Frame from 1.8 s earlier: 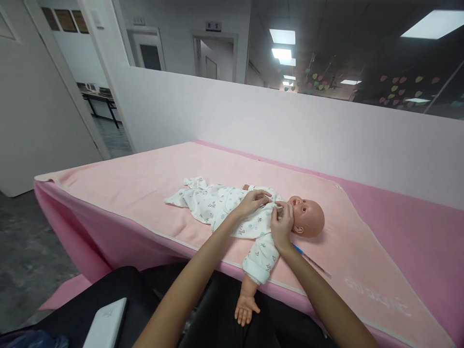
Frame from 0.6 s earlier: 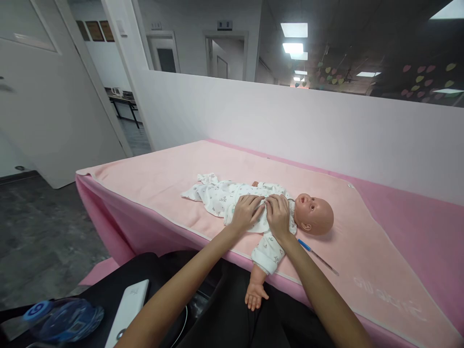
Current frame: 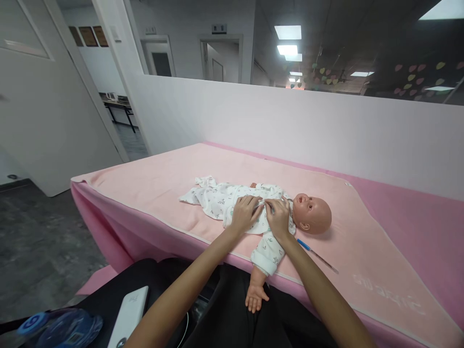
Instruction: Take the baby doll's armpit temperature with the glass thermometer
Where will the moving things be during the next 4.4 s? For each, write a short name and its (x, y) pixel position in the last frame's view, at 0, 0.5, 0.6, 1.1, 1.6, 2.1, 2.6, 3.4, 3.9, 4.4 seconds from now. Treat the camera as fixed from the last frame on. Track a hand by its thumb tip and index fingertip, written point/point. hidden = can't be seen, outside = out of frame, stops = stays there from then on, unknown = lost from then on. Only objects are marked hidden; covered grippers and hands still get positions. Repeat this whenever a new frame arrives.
left hand: (262, 206)/(262, 202) (261, 205)/(264, 203) (260, 205)/(264, 203) (258, 205)/(261, 206) (252, 200)/(249, 206) (255, 204)/(254, 201) (236, 205)/(242, 203) (247, 208)/(250, 205) stops
right hand: (268, 203)/(263, 204) (268, 204)/(265, 202) (268, 204)/(264, 202) (268, 204)/(263, 204) (269, 203)/(266, 202) (269, 204)/(265, 202) (249, 205)/(248, 202) (252, 206)/(249, 206) stops

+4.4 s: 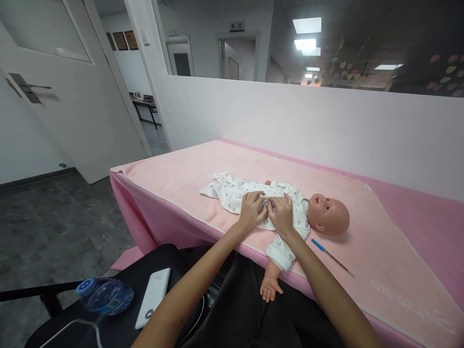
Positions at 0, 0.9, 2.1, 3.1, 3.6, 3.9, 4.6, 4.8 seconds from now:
left hand: (265, 206)/(268, 203) (264, 205)/(266, 201) (265, 205)/(267, 198) (262, 206)/(266, 203) (260, 208)/(266, 205) (265, 207)/(268, 201) (258, 210)/(268, 200) (255, 204)/(260, 193)

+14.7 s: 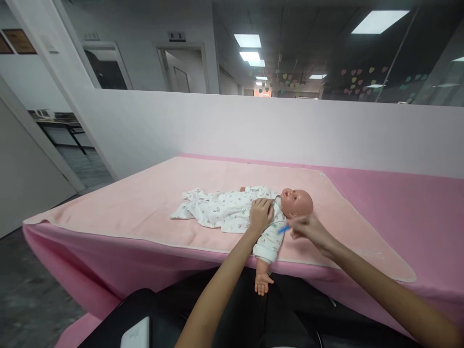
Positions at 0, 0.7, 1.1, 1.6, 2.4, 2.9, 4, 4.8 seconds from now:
glass thermometer with blue cap: (290, 226) (351, 200) (300, 216) (301, 234) (303, 235) (301, 231) (302, 231) (305, 232)
right hand: (293, 211)/(295, 221) (342, 205)/(331, 207) (317, 205)/(303, 213) (299, 236)/(293, 235) (303, 247)/(296, 233) (303, 234)/(294, 231) (302, 230)/(294, 224) (273, 205)/(268, 196)

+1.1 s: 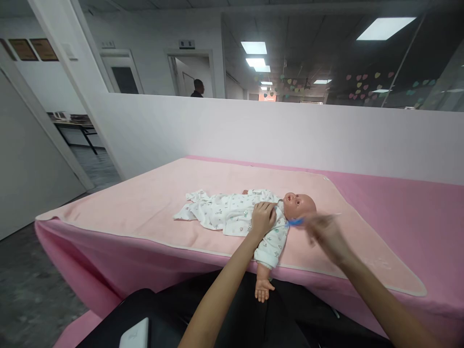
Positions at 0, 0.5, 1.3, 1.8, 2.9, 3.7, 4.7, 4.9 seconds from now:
glass thermometer with blue cap: (303, 221) (303, 240) (306, 241) (304, 236) (305, 236) stops
left hand: (274, 211)/(278, 207) (274, 210)/(278, 207) (273, 210)/(275, 209) (273, 211)/(275, 210) (273, 211)/(274, 209) (270, 206)/(271, 206) (266, 205)/(267, 206) (265, 207)/(267, 203)
right hand: (321, 210)/(306, 218) (301, 241)/(296, 240) (306, 253)/(299, 238) (306, 240)/(297, 236) (306, 235)/(296, 229) (276, 208)/(271, 199) stops

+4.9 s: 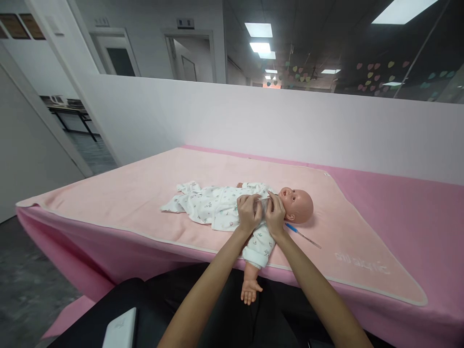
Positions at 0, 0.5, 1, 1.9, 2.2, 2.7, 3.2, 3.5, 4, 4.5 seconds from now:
left hand: (258, 201)/(261, 198) (247, 204)/(251, 204) (251, 205)/(253, 206) (251, 207)/(252, 206) (251, 206)/(252, 204) (250, 205)/(250, 206) (249, 205)/(246, 204) (235, 206)/(238, 206) (231, 201)/(236, 202) (236, 208)/(237, 204)
right hand: (271, 200)/(266, 192) (272, 205)/(262, 196) (260, 206)/(253, 204) stops

